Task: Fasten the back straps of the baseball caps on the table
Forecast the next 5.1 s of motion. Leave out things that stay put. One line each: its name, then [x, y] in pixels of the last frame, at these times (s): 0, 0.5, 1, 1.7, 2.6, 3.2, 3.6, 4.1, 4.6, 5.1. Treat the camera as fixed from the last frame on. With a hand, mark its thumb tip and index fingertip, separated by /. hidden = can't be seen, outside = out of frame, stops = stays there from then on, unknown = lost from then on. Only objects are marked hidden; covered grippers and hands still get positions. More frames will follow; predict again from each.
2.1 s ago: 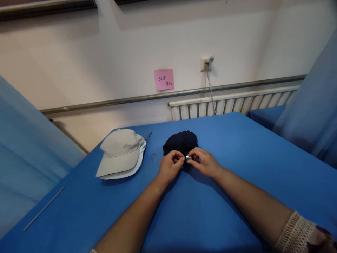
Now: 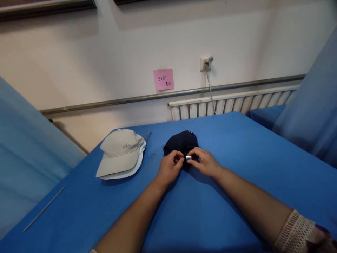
left hand: [184, 160]/[184, 159] [186, 160]/[184, 159] [180, 157]/[178, 157] [186, 163]/[186, 161] [184, 160]/[184, 158] [183, 162]/[185, 158] [183, 164]/[185, 160] [183, 165]/[184, 161] [181, 160]/[180, 157] [182, 156]/[180, 152]
right hand: [189, 161]/[188, 158] [187, 164]/[186, 161] [194, 149]/[194, 148] [189, 157]/[190, 157] [189, 156]/[192, 158] [192, 158]/[193, 159] [193, 160]/[194, 162] [192, 159]/[194, 161] [192, 158]/[192, 162] [187, 160]/[186, 157]

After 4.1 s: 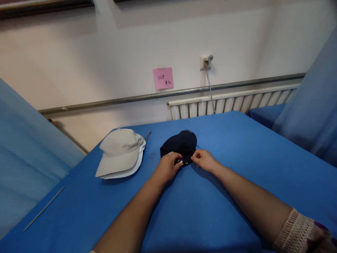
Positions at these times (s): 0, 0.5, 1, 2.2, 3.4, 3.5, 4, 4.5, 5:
left hand: [183, 164]/[183, 160] [180, 159]/[180, 157] [182, 155]/[179, 152] [183, 157]/[185, 154] [184, 158]/[186, 156] [184, 158]/[186, 155] [183, 158]/[183, 151] [183, 159]/[183, 153] [184, 161]/[186, 155]
right hand: [192, 159]/[194, 160] [191, 157]/[192, 161] [186, 159]/[186, 157] [187, 157]/[189, 157] [187, 158]/[189, 160] [187, 159]/[187, 159] [186, 158]/[187, 159] [186, 159]/[186, 161] [185, 159]/[187, 163]

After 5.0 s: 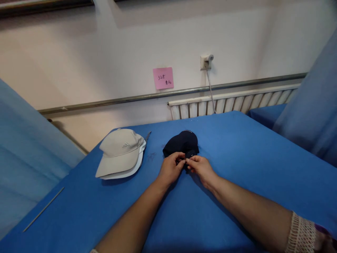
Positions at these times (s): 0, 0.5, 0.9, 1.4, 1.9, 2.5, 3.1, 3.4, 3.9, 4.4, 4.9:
left hand: [184, 161]/[186, 156] [184, 160]/[184, 154] [185, 160]/[184, 157] [185, 161]/[183, 151] [180, 155]/[183, 152] [178, 154]/[181, 157] [185, 165]/[185, 156] [184, 161]/[187, 160] [182, 160]/[184, 159] [181, 158]/[181, 151] [185, 163]/[184, 159]
right hand: [185, 159]/[187, 163] [185, 159]/[187, 162] [185, 158]/[188, 163] [185, 161]/[183, 161] [188, 159]/[185, 156] [189, 162]/[186, 154] [188, 160]/[187, 161] [187, 159]/[188, 161] [188, 159]/[188, 161] [189, 159]/[186, 161] [190, 158]/[187, 158]

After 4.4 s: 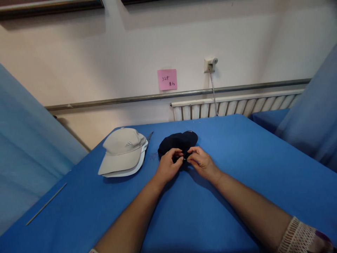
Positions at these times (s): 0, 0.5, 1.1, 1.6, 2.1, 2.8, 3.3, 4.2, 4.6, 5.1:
left hand: [183, 158]/[183, 152] [186, 164]/[186, 160] [187, 164]/[189, 162] [187, 160]/[186, 159] [187, 158]/[186, 157] [189, 160]/[186, 158] [190, 161]/[188, 163] [187, 159]/[184, 159] [187, 160]/[186, 159] [189, 163]/[192, 160]
right hand: [191, 160]/[187, 162] [191, 159]/[189, 159] [189, 159]/[190, 165] [193, 155]/[197, 160] [192, 157]/[194, 158] stops

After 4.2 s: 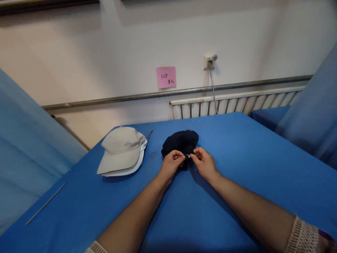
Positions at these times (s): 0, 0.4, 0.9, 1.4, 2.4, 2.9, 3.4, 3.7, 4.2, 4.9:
left hand: [186, 158]/[183, 157] [187, 159]/[185, 158] [188, 162]/[191, 159] [188, 161]/[188, 159] [187, 161]/[187, 157] [187, 160]/[188, 158] [187, 159]/[186, 157] [186, 159]/[187, 157] [187, 162]/[189, 156] [183, 160]/[186, 159]
right hand: [191, 155]/[192, 155] [192, 155]/[193, 156] [192, 154]/[194, 155] [191, 154]/[193, 155] [191, 155]/[193, 156] [191, 156]/[192, 156] [191, 155]/[192, 156] [190, 156]/[192, 157] [190, 153]/[193, 156] [190, 159]/[188, 162]

